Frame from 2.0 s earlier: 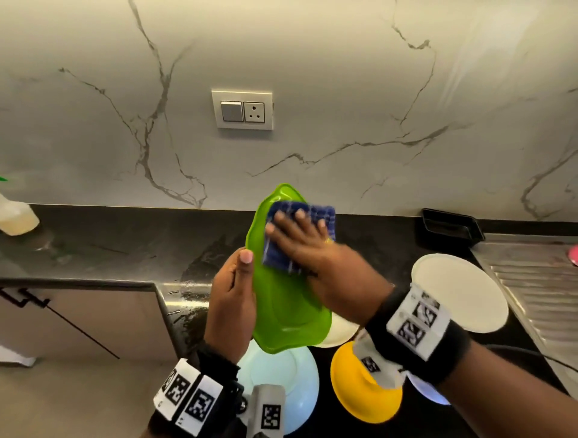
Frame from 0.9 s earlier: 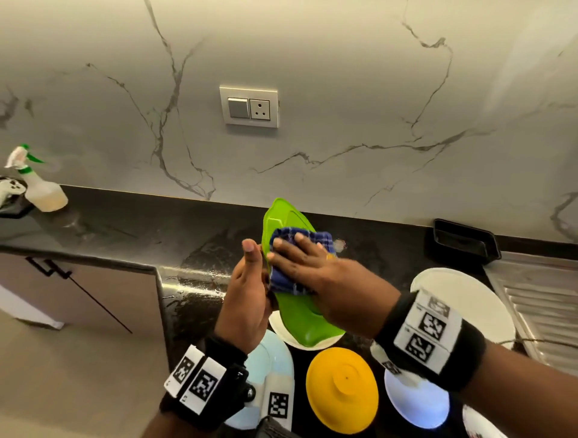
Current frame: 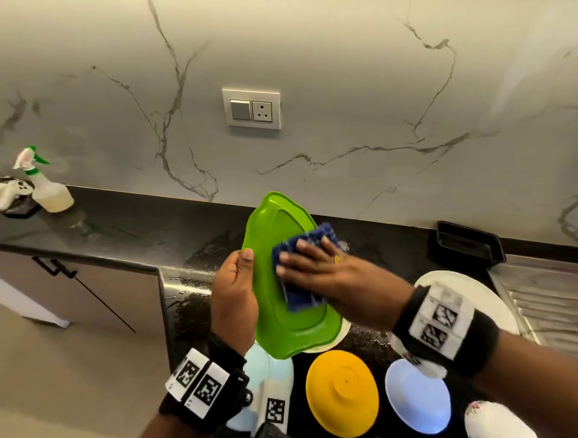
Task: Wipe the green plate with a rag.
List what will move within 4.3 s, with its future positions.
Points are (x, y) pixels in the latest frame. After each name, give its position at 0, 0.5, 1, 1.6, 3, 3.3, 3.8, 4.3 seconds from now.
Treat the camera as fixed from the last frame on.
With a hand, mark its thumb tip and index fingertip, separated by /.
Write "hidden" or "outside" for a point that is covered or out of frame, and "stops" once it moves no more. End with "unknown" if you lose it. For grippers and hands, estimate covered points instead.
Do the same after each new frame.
green leaf-shaped plate: (289, 275) (281, 267) (277, 259) (274, 257) (275, 243) (282, 252) (306, 268) (299, 270)
blue checked rag: (305, 266) (316, 254) (320, 255) (323, 267) (330, 273) (332, 276) (308, 223) (300, 217)
left hand: (247, 243)/(259, 264) (234, 236)/(247, 257) (228, 228)/(246, 242) (221, 227)/(244, 233) (233, 242)/(247, 245) (245, 244)/(257, 249) (269, 236)/(278, 252) (260, 242)/(270, 258)
right hand: (325, 281)/(282, 267) (332, 278)/(300, 239) (339, 281)/(306, 240) (337, 293)/(306, 250) (330, 293)/(318, 255) (342, 293)/(312, 260) (329, 246)/(292, 204) (328, 233)/(284, 204)

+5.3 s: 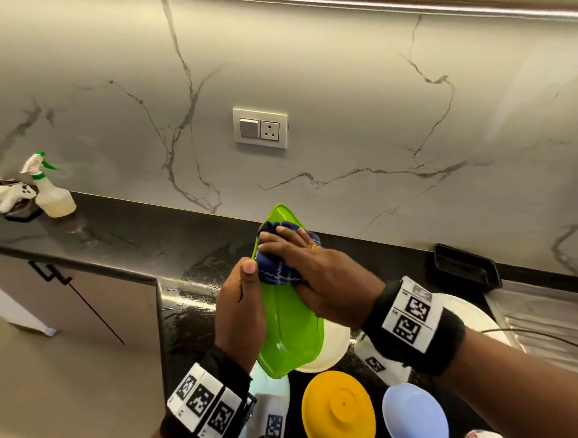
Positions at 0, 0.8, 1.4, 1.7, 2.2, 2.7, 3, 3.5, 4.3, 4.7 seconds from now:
green leaf-shaped plate: (289, 293) (301, 306) (293, 291) (285, 295) (272, 298) (247, 277) (258, 283) (275, 283) (295, 317) (278, 310)
blue checked rag: (284, 254) (299, 298) (289, 283) (282, 283) (292, 251) (320, 309) (297, 321) (289, 312) (301, 275) (292, 319)
left hand: (244, 259)/(266, 276) (267, 266)/(283, 269) (255, 254)/(276, 257) (257, 269)/(267, 255) (241, 276)/(250, 261) (200, 263)/(212, 253) (209, 273)/(220, 263) (227, 269)/(239, 258) (252, 280)/(265, 271) (239, 273)/(255, 267)
right hand: (299, 274)/(262, 245) (314, 321)/(276, 300) (310, 295)/(270, 278) (300, 285)/(268, 267) (293, 249)/(276, 229) (327, 313)/(304, 286) (302, 342)/(275, 324) (285, 334)/(266, 315) (320, 291)/(291, 268) (299, 333)/(271, 320)

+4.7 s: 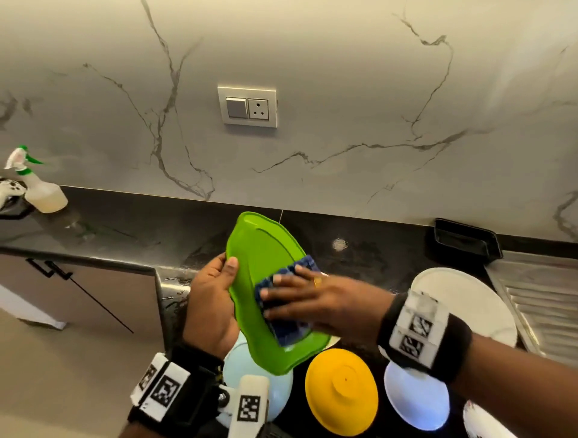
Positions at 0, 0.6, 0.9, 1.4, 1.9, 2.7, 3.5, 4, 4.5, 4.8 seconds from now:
green leaf-shaped plate: (275, 294) (282, 299) (276, 296) (264, 265) (255, 257) (280, 269) (268, 292) (265, 290) (275, 290) (272, 289)
blue checked rag: (289, 302) (282, 235) (273, 249) (292, 246) (292, 292) (353, 273) (326, 277) (280, 316) (266, 269) (258, 251)
left hand: (233, 259)/(249, 252) (245, 258)/(258, 249) (252, 259)/(262, 249) (221, 241)/(231, 229) (202, 246)/(211, 237) (230, 257)/(248, 258) (225, 263)/(236, 250) (215, 258)/(273, 269) (223, 252)/(250, 237) (225, 242)/(243, 233)
right hand: (297, 315)/(268, 304) (297, 246)/(270, 227) (290, 255)/(262, 236) (305, 257)/(280, 226) (286, 325)/(266, 307) (332, 285)/(339, 250) (322, 254)/(321, 248) (299, 340)/(256, 319) (288, 284)/(239, 265) (276, 267)/(244, 235)

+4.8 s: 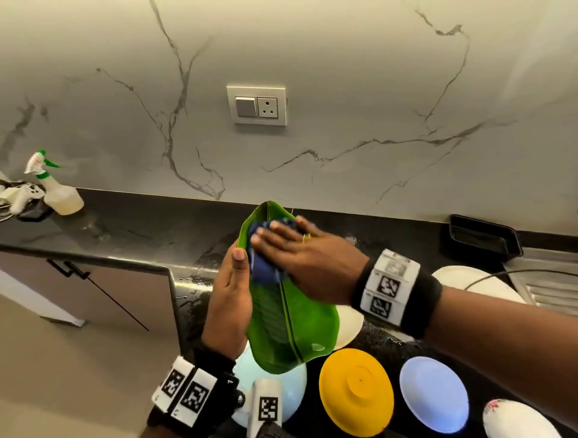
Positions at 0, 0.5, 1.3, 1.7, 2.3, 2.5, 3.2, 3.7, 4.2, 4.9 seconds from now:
green leaf-shaped plate: (285, 289) (266, 272) (254, 278) (281, 291) (280, 286) (267, 276) (287, 292) (290, 294) (280, 286) (279, 287)
blue checked rag: (271, 251) (283, 320) (311, 302) (290, 240) (284, 255) (279, 287) (270, 237) (276, 229) (270, 235) (272, 241)
left hand: (238, 243)/(255, 233) (225, 242)/(242, 238) (207, 247)/(225, 245) (245, 246)/(259, 244) (247, 238)/(263, 235) (230, 235)/(244, 226) (250, 241)/(264, 233) (241, 249)/(269, 237) (233, 238)/(261, 232) (232, 248)/(257, 237)
right hand: (289, 267)/(256, 235) (301, 341)/(256, 323) (335, 325)/(296, 311) (308, 246)/(274, 223) (300, 264)/(261, 237) (293, 305)/(252, 272) (287, 254)/(258, 210) (291, 235)/(268, 192) (282, 246)/(267, 202) (278, 255)/(261, 208)

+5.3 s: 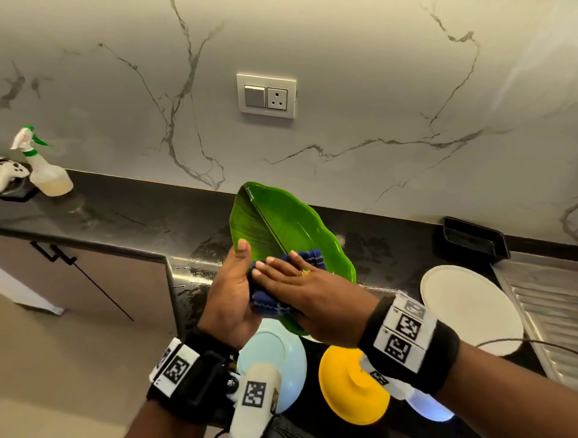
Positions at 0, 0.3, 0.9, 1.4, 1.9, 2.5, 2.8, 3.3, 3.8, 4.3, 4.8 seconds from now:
green leaf-shaped plate: (289, 255) (281, 261) (283, 263) (268, 254) (304, 279) (317, 281) (300, 264) (313, 266) (298, 263) (315, 272) (333, 257)
blue checked rag: (284, 284) (306, 305) (332, 275) (317, 279) (311, 227) (315, 222) (303, 252) (300, 239) (345, 295) (338, 229) (361, 295)
left hand: (244, 241)/(278, 246) (243, 243)/(264, 238) (247, 229)/(261, 227) (228, 219)/(244, 221) (267, 234)/(283, 235) (283, 233)/(297, 238) (254, 223)/(282, 228) (256, 221)/(291, 220) (259, 224)/(268, 244) (282, 225)/(284, 254) (304, 232)/(303, 248)
right hand: (285, 304)/(253, 266) (323, 325)/(280, 297) (347, 295)/(314, 277) (344, 295)/(310, 273) (332, 232)/(297, 207) (328, 229)/(301, 188) (311, 275)/(271, 235) (303, 254)/(272, 212) (362, 322)/(314, 314) (344, 249)/(312, 217) (364, 316)/(325, 289)

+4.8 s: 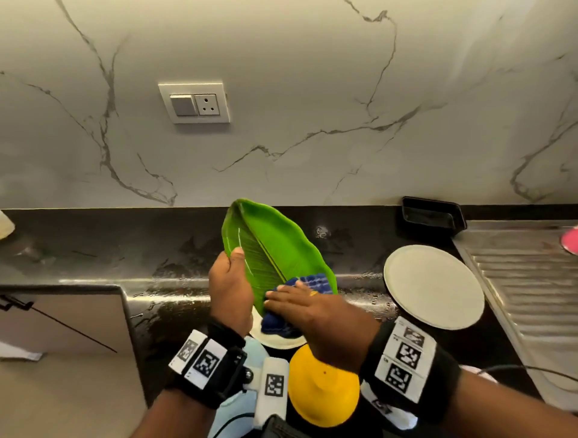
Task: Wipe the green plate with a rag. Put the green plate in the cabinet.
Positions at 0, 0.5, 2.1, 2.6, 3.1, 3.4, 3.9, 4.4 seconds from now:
green leaf-shaped plate: (275, 264) (314, 264) hidden hidden hidden hidden outside outside
blue checked rag: (294, 304) (371, 262) (428, 218) stops
left hand: (237, 245)/(246, 260) (278, 239)/(289, 249) unknown
right hand: (311, 321)/(269, 299) (388, 272)/(362, 270) unknown

